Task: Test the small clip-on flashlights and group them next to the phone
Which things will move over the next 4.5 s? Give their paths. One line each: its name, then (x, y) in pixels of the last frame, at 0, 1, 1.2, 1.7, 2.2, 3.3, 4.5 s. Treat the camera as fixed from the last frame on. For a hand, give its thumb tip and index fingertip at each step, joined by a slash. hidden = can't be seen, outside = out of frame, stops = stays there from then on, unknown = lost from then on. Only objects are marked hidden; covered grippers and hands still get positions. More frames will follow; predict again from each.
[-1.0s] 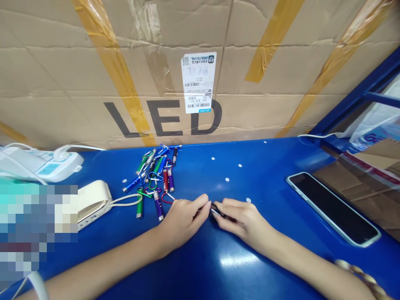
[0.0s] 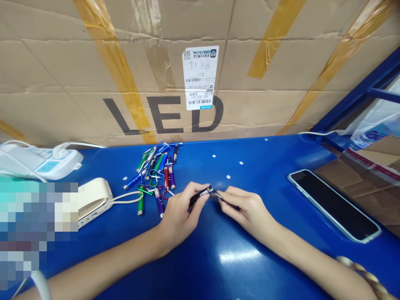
black mini flashlight with clip: (200, 195) (209, 199) (213, 200) (214, 198) (214, 202) (214, 203) (220, 207)
left hand: (206, 194)/(209, 189) (204, 189)/(202, 187) (205, 190)/(203, 190) (188, 187)/(199, 180) (191, 187)/(203, 180) (191, 188)/(204, 180) (194, 189)/(206, 183)
right hand: (220, 201)/(211, 201) (214, 205)/(200, 189) (214, 205)/(201, 188) (218, 202)/(203, 195) (217, 204)/(204, 201) (217, 205)/(204, 202) (212, 213)/(207, 207)

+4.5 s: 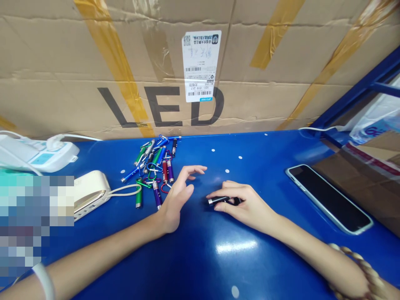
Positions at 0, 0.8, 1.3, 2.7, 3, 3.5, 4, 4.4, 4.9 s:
black mini flashlight with clip: (218, 200) (217, 197) (215, 199) (198, 197) (198, 199) (200, 201) (215, 171) (259, 144) (268, 145)
left hand: (193, 182)/(205, 176) (193, 183)/(205, 177) (196, 184)/(207, 179) (186, 181)/(201, 178) (200, 199)/(220, 184) (190, 180)/(211, 178) (183, 177)/(199, 170) (203, 196)/(211, 196) (176, 197)/(186, 194)
right hand: (210, 206)/(205, 200) (211, 202)/(204, 194) (212, 205)/(204, 197) (197, 204)/(191, 198) (197, 207)/(192, 204) (201, 200)/(194, 207) (218, 173)/(216, 171) (260, 150)/(258, 149) (224, 171)/(216, 172)

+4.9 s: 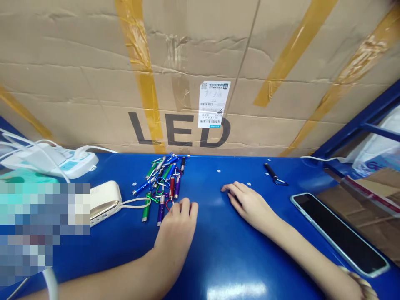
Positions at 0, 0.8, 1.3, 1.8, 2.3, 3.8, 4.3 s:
red mini flashlight with clip: (172, 187) (172, 187) (192, 182) (185, 184) (196, 184) (219, 215) (217, 216)
purple mini flashlight with clip: (177, 187) (182, 185) (198, 182) stops
left hand: (183, 214)/(192, 212) (193, 207)/(202, 200) (195, 202)/(200, 199) (169, 187)/(182, 178) (188, 189)/(195, 186) (202, 200)/(208, 196) (203, 201)/(216, 201)
right hand: (229, 192)/(222, 192) (230, 195)/(222, 192) (230, 195)/(222, 192) (230, 195)/(222, 192) (222, 202)/(217, 188) (214, 219)/(206, 210) (213, 222)/(207, 221)

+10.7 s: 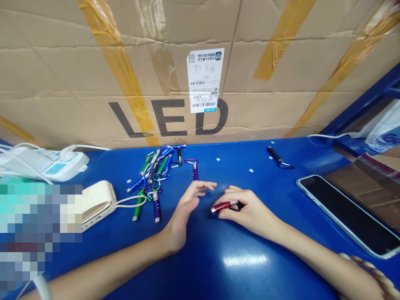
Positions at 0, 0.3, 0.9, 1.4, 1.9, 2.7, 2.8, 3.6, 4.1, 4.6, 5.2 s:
red mini flashlight with clip: (223, 206) (220, 206) (222, 209) (221, 208) (222, 212) (252, 156) (257, 154) (273, 156) (284, 158) stops
purple mini flashlight with clip: (196, 172) (196, 172) (196, 172) (196, 172) (196, 172) hidden hidden (194, 169) (219, 199) (213, 197) (216, 205)
left hand: (199, 195)/(214, 193) (198, 195)/(214, 193) (200, 195)/(214, 193) (199, 195)/(214, 193) (199, 195)/(214, 192) (199, 194)/(214, 192) (199, 195)/(214, 192) (209, 202)/(212, 186) (216, 212)/(223, 210) (212, 199)/(212, 200) (206, 208)/(217, 186)
right hand: (212, 214)/(212, 213) (213, 212)/(209, 213) (214, 219)/(211, 215) (215, 216)/(210, 213) (216, 218)/(210, 217) (258, 164)/(250, 158) (258, 163)/(253, 157) (265, 159)/(267, 152) (224, 194)/(215, 187) (217, 202)/(213, 194) (217, 201)/(204, 206)

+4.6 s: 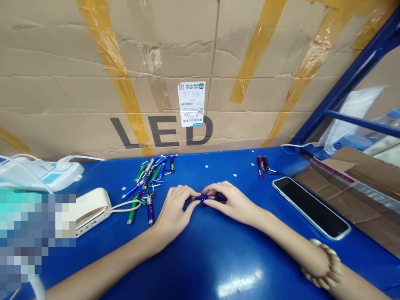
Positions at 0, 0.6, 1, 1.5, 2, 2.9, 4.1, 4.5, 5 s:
purple mini flashlight with clip: (202, 197) (204, 203) (203, 203) (204, 201) (208, 204) (207, 207) (206, 210) (206, 215) (207, 203)
left hand: (200, 199)/(201, 200) (194, 202)/(203, 185) (188, 188)/(205, 186) (187, 192)/(202, 185) (189, 191)/(206, 187) (189, 192)/(207, 189) (190, 193)/(207, 191) (192, 192)/(208, 192) (189, 190)/(203, 187)
right hand: (205, 201)/(201, 195) (204, 199)/(193, 205) (201, 208)/(192, 204) (202, 210)/(193, 197) (205, 211)/(197, 205) (204, 212)/(197, 211) (202, 217)/(196, 214) (203, 210)/(197, 218) (203, 205)/(196, 204)

